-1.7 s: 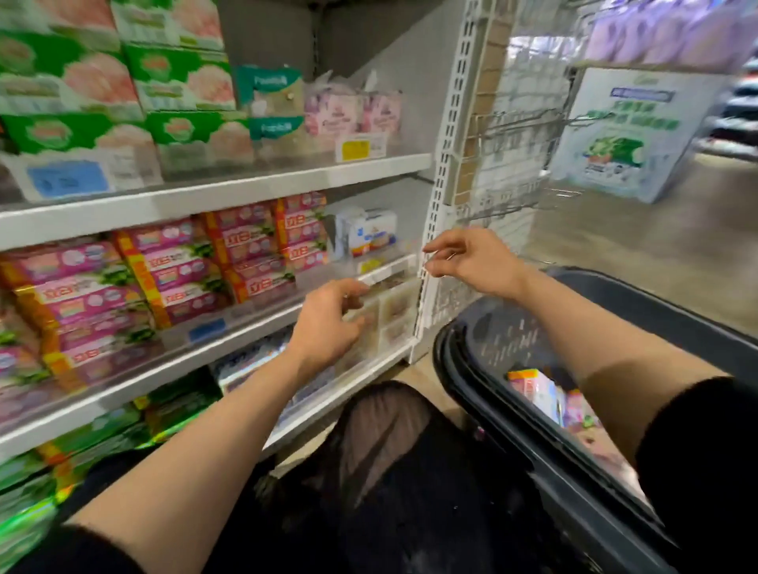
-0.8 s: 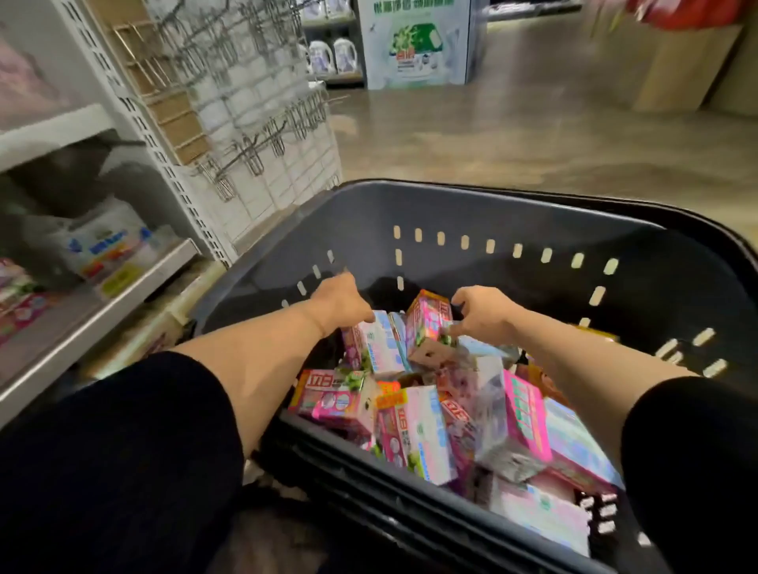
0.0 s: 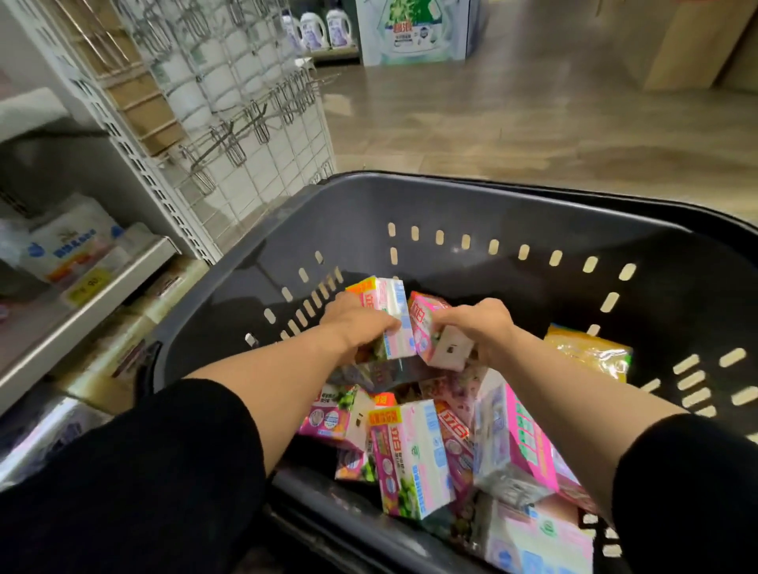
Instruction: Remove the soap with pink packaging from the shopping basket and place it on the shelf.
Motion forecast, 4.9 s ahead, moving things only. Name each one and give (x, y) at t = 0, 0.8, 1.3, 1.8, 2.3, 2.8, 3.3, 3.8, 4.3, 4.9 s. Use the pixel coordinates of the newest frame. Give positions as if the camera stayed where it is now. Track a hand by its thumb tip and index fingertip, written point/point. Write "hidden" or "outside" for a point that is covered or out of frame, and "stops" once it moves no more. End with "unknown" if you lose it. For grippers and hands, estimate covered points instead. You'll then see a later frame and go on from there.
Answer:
pink soap pack: (381, 317) outside outside outside outside outside outside outside outside outside
pink soap pack: (438, 331) (182, 261) outside outside outside outside outside stops
left hand: (403, 324)/(372, 313) outside outside outside outside outside outside outside outside outside
right hand: (427, 323)/(448, 326) (146, 302)/(141, 221) outside outside outside outside outside outside outside outside

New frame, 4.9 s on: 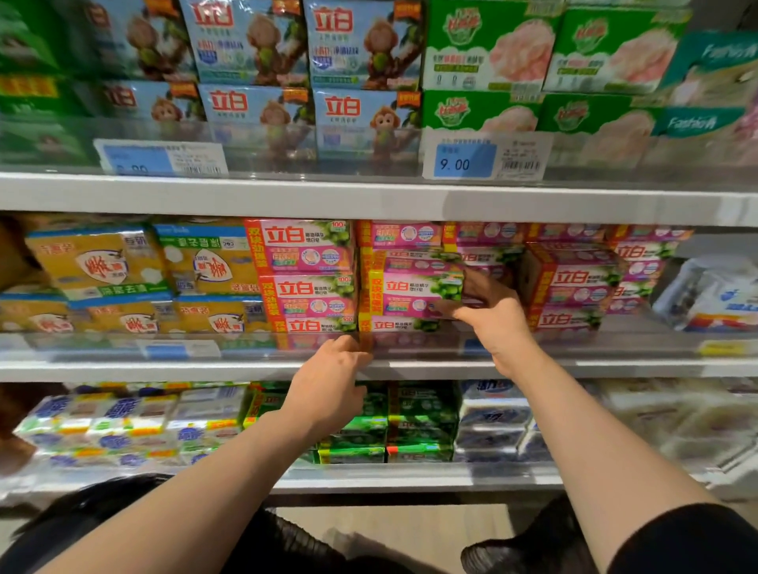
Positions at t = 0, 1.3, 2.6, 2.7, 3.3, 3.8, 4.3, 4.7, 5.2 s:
pink soap pack: hidden hidden outside outside outside outside (556, 364) (446, 365) (417, 360)
pink soap pack: hidden hidden outside outside hidden hidden (702, 390) (535, 309) (488, 285)
left hand: (361, 380)/(376, 349) outside outside outside outside outside (553, 353)/(525, 323) (444, 342)/(421, 325) (420, 336)/(394, 317)
right hand: (430, 300)/(453, 274) outside outside outside unknown

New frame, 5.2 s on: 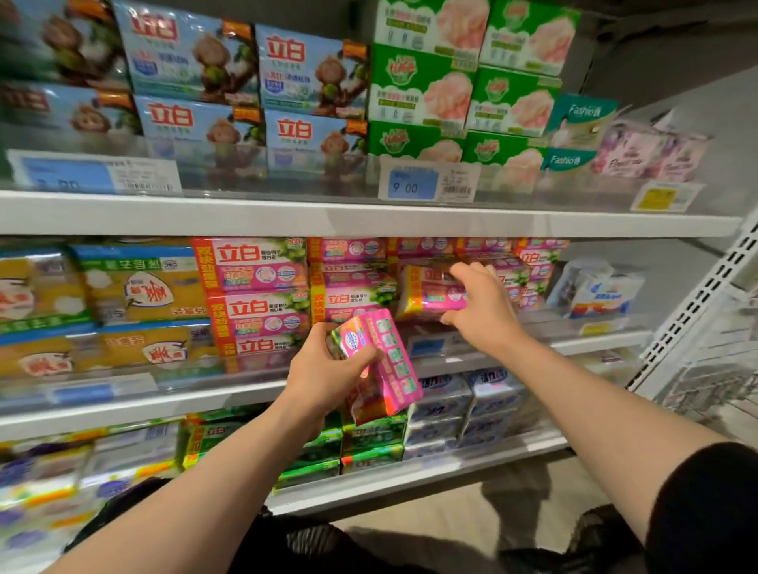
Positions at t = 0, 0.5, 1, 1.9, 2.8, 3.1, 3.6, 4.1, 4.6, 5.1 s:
pink soap pack: (377, 365) (379, 368) (382, 373) (453, 329) (443, 296) (458, 290) (440, 301) (449, 287) (445, 293) (432, 287)
pink soap pack: (434, 291) (424, 320) (426, 329) stops
left hand: (379, 342)/(351, 327) (383, 349)/(355, 327) (384, 359)/(358, 336) (449, 323)/(419, 331) (408, 343)/(387, 301) (417, 332)/(392, 302) (395, 338)/(371, 304) (443, 311)/(416, 271) (414, 316)/(399, 276) (414, 340)/(401, 294)
right hand: (439, 313)/(443, 275) (437, 329)/(450, 312) (450, 327)/(456, 322) (473, 343)/(501, 307) (475, 287)/(473, 298) (476, 294)/(458, 288) (458, 314)/(455, 298) (434, 320)/(483, 286) (443, 313)/(465, 308) (459, 304)/(471, 297)

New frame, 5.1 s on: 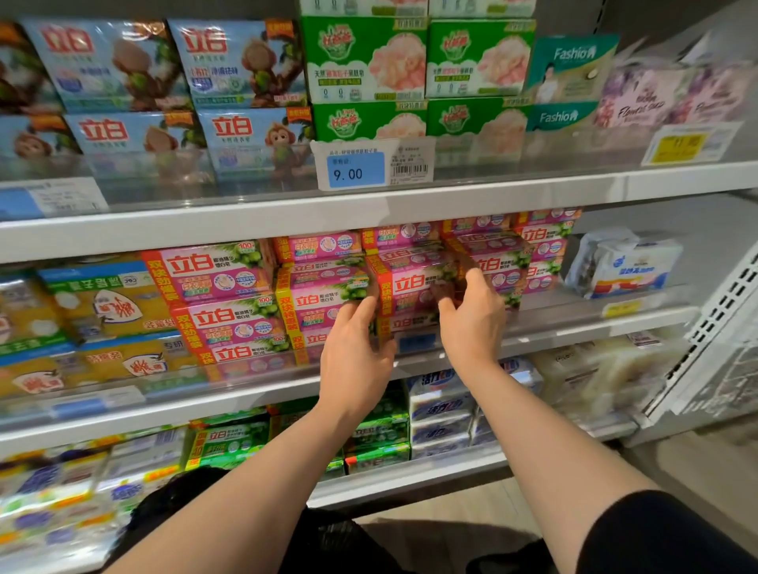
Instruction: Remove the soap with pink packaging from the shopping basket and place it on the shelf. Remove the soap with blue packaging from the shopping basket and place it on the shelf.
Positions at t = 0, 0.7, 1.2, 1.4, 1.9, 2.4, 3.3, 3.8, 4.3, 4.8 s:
blue soap pack with monkey picture: hidden outside outside outside outside outside (584, 370) (350, 372) (358, 357) (381, 378)
blue soap pack with monkey picture: hidden hidden outside outside outside outside outside (452, 318) (441, 312) (446, 374)
left hand: (393, 338)/(377, 289) outside outside outside outside outside (598, 377)/(552, 321) (366, 363)/(335, 318) (373, 342)/(343, 327) (402, 358)/(363, 336)
right hand: (445, 294)/(458, 286) outside outside outside outside outside outside (505, 351)/(479, 291) (466, 359)/(464, 312) (460, 403)/(468, 362)

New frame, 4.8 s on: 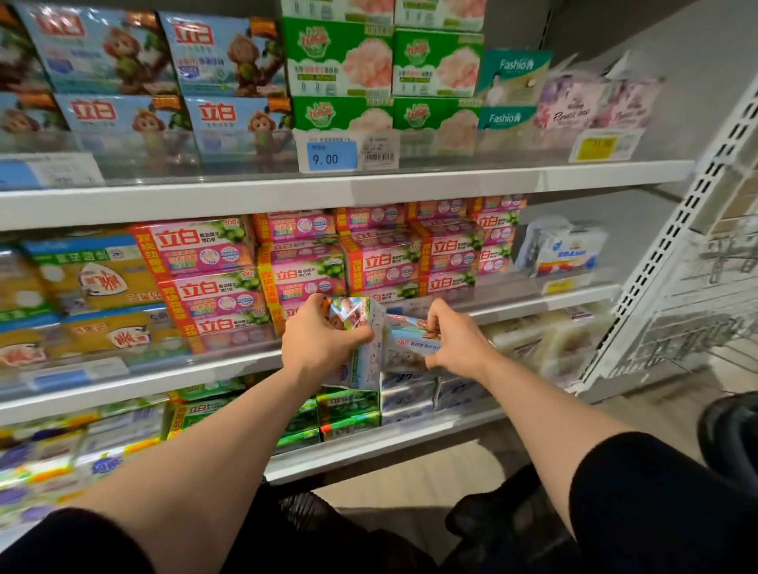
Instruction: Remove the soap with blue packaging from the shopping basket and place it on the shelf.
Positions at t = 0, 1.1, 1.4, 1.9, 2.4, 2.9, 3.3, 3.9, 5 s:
blue soap pack with monkey picture: (354, 341) (84, 178) (1, 188) (54, 211) (47, 198) (54, 33) (100, 63) (89, 90) (103, 129)
blue soap pack with monkey picture: (411, 340) (246, 68) (213, 86) (223, 117) (235, 139) stops
left hand: (372, 325)/(338, 306) (108, 157)/(46, 132) (22, 165)/outside (82, 193)/(2, 152) (79, 215)/outside (99, 100)/outside (116, 110)/outside (72, 106)/(72, 15) (174, 163)/(183, 127)
right hand: (423, 365)/(430, 330) (266, 136)/(294, 20) (198, 147)/(238, 16) (228, 102)/(241, 50) (245, 134)/(269, 124) (298, 177)/(292, 107) (280, 205)/(292, 125) (293, 236)/(305, 148) (336, 273)/(315, 177)

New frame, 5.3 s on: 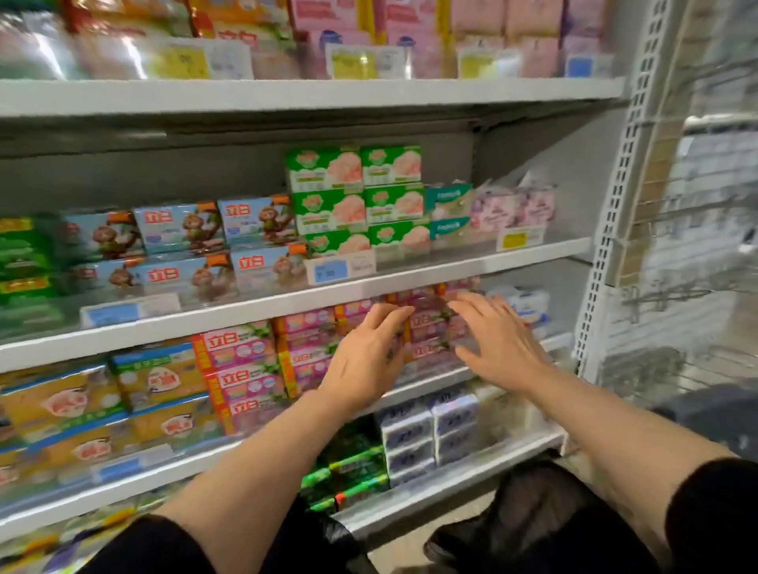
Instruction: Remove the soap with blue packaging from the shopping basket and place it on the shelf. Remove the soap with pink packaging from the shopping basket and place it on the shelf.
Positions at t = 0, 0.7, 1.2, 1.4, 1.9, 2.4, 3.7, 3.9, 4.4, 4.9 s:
pink soap pack: hidden outside outside outside outside outside outside outside outside (363, 384)
pink soap pack: hidden outside outside outside outside outside outside outside outside (464, 361)
left hand: (409, 348)/(411, 311) outside outside outside outside outside outside outside (732, 405)/(695, 333) (366, 413)/(340, 358)
right hand: (452, 345)/(448, 299) outside outside outside outside outside outside outside outside (490, 395)/(485, 338)

